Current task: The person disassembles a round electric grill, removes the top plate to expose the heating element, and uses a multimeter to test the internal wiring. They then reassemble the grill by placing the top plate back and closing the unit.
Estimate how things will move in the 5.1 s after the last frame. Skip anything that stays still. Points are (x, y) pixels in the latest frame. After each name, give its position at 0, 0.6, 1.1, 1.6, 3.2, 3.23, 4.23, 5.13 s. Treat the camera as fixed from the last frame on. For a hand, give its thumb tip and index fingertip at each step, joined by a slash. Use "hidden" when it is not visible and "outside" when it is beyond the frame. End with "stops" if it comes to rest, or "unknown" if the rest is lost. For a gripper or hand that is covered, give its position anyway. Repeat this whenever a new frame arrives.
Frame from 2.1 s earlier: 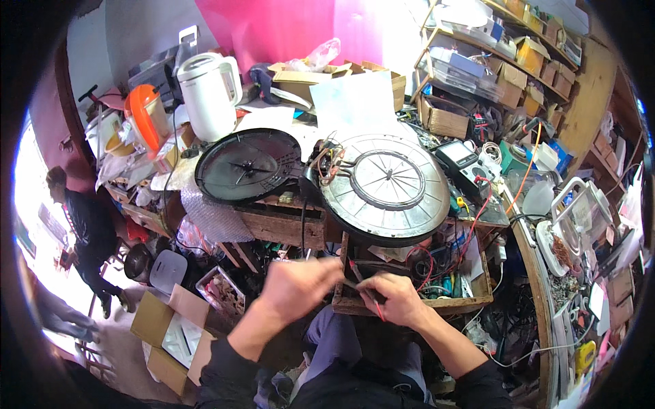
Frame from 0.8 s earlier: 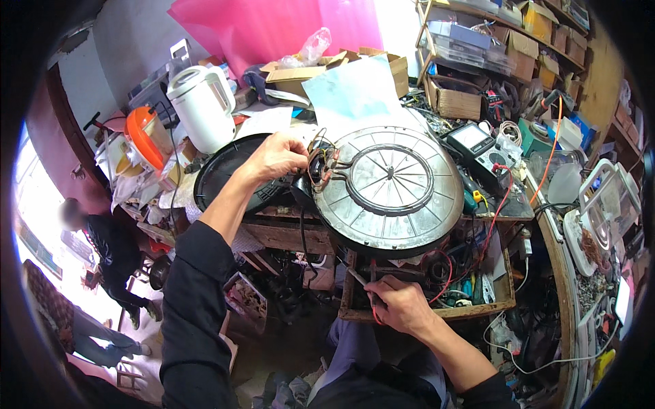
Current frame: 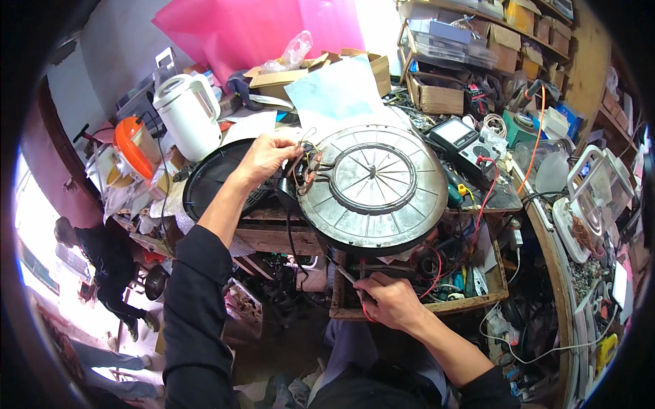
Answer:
left hand: (303, 150)/(305, 153) (284, 147)/(287, 137) (352, 148)/(367, 115) (360, 151)/(382, 123) (273, 205)/(273, 191) (274, 201)/(274, 189) (318, 155)/(326, 155) (319, 153)/(322, 153)

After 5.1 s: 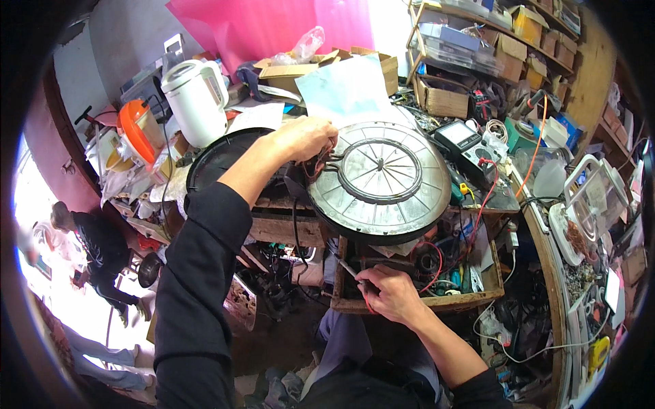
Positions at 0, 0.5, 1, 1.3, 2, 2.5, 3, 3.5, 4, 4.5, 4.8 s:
red multimeter probe: (359, 280) (358, 280) (357, 279) (358, 279) (359, 279) (358, 279) (359, 277) (390, 263) (395, 259) stops
black multimeter probe: (348, 269) (348, 270) (347, 268) (348, 269) (349, 268) (348, 269) (347, 267) (384, 259) (397, 259) (397, 259) hidden
black power cord: (299, 248) (299, 248) (299, 248) (299, 248) (299, 248) (299, 248) (299, 248) (313, 266) (321, 275) (283, 299) (206, 279)
left hand: (325, 145)/(328, 146) (321, 144)/(336, 132) (309, 143)/(314, 125) (305, 139)/(313, 123) (308, 142)/(318, 126) (347, 178)/(349, 152) (368, 189)/(350, 153) (317, 235)/(290, 211) (322, 283)/(319, 281) (261, 302)/(266, 301) (208, 275)/(221, 280)
right hand: (363, 289)/(360, 277) (363, 289)/(359, 277) (363, 289)/(359, 277) (362, 289)/(359, 276) (361, 288)/(359, 276) (362, 289)/(359, 276) (365, 285)/(361, 273) (391, 267)/(390, 259) (412, 265)/(408, 254) (319, 346)/(313, 318) (282, 353)/(279, 343)

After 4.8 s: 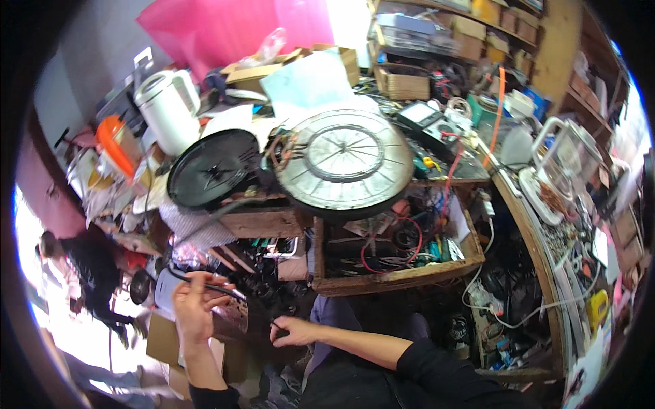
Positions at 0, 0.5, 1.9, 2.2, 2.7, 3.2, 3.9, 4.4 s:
black power cord: (194, 280) (215, 232) (263, 294) (272, 281) (267, 283) (267, 284) (284, 290) (305, 279)
left hand: (195, 272)/(208, 276) (120, 204)/(130, 197) (325, 314)/(317, 276) (323, 313)/(323, 275) (316, 304)/(314, 276) (322, 309)/(313, 276) (328, 311)/(334, 285) (335, 301)/(345, 278)
right hand: (277, 347)/(273, 338) (349, 328)/(354, 330) (452, 253)/(449, 249) (457, 241)/(458, 243) (449, 228)/(446, 235) (449, 229)/(446, 239) (468, 235)/(466, 237) (472, 232)/(466, 234)

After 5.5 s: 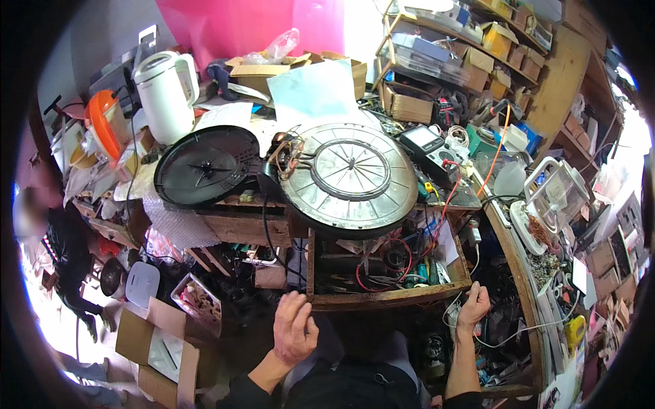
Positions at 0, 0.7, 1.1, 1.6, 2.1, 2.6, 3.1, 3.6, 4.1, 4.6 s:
left hand: (309, 317)/(309, 304) (346, 308)/(348, 290) stops
right hand: (477, 282)/(472, 298) (442, 265)/(444, 259) (384, 223)/(396, 180) unknown

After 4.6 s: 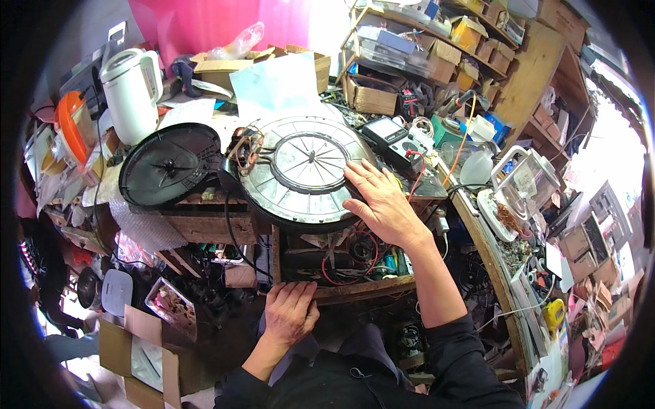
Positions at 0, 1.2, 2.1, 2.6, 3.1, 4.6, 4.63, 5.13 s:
left hand: (312, 303)/(314, 284) (314, 303)/(314, 284) (312, 303)/(315, 283) (314, 303)/(313, 283) (314, 274)/(329, 254) (319, 276)/(325, 261) (319, 275)/(325, 260) (319, 271)/(322, 254)
right hand: (344, 203)/(348, 169) (322, 222)/(324, 182) (299, 211)/(299, 172) (380, 212)/(383, 208) (392, 197)/(393, 193) (406, 152)/(406, 147) stops

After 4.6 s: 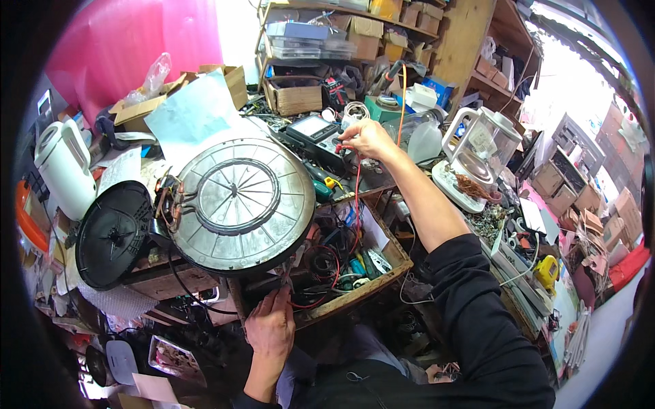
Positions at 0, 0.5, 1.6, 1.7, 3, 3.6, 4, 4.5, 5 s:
red multimeter probe: (286, 278) (286, 278) (284, 279) (281, 271) (255, 227) (209, 199) (194, 194) stops
black multimeter probe: (289, 280) (289, 280) (281, 296) (271, 294) (172, 236) (165, 224) stops
left hand: (286, 302)/(287, 285) (285, 298)/(282, 280) (286, 307)/(280, 290) (282, 305)/(273, 288) (179, 240)/(170, 228) (171, 222)/(166, 210) (171, 224)/(166, 213) stops
right hand: (344, 145)/(343, 138) (339, 144)/(340, 137) (301, 280)/(292, 278) (297, 273)/(296, 270) (243, 223)/(243, 207) (208, 204)/(206, 193) (193, 195)/(190, 188) (194, 200)/(190, 190) (196, 200)/(192, 194)

